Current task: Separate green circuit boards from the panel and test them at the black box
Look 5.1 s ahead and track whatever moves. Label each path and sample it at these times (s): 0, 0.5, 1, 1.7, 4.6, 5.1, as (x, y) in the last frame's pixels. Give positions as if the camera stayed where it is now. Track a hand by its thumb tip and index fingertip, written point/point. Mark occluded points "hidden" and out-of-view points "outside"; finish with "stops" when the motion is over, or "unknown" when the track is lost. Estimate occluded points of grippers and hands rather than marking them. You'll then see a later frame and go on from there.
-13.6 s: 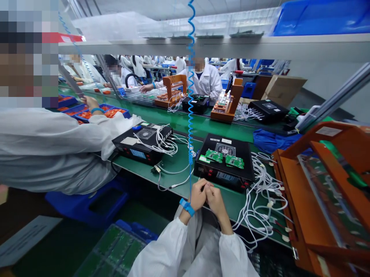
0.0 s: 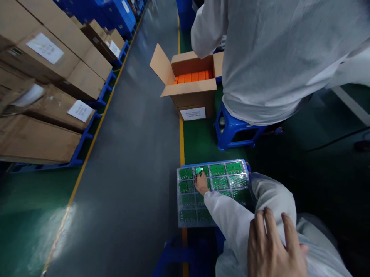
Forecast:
small black connector module: (200, 174) hidden hidden outside hidden hidden
left hand: (305, 245)/(285, 216) (325, 255)/(317, 226) outside outside unknown
right hand: (196, 178)/(196, 175) (203, 183)/(205, 183) outside outside outside outside

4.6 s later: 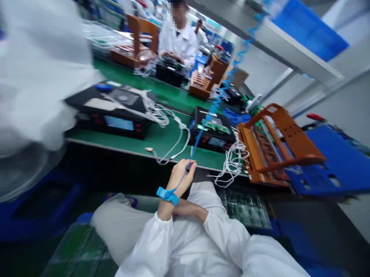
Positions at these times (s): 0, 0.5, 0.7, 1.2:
left hand: (194, 163)/(196, 163) (212, 155)/(208, 154) (212, 155)/(206, 153) (217, 155)/(210, 153)
right hand: (174, 204)/(170, 203) (242, 214)/(240, 209) (236, 216)/(231, 206) (235, 210)/(229, 203)

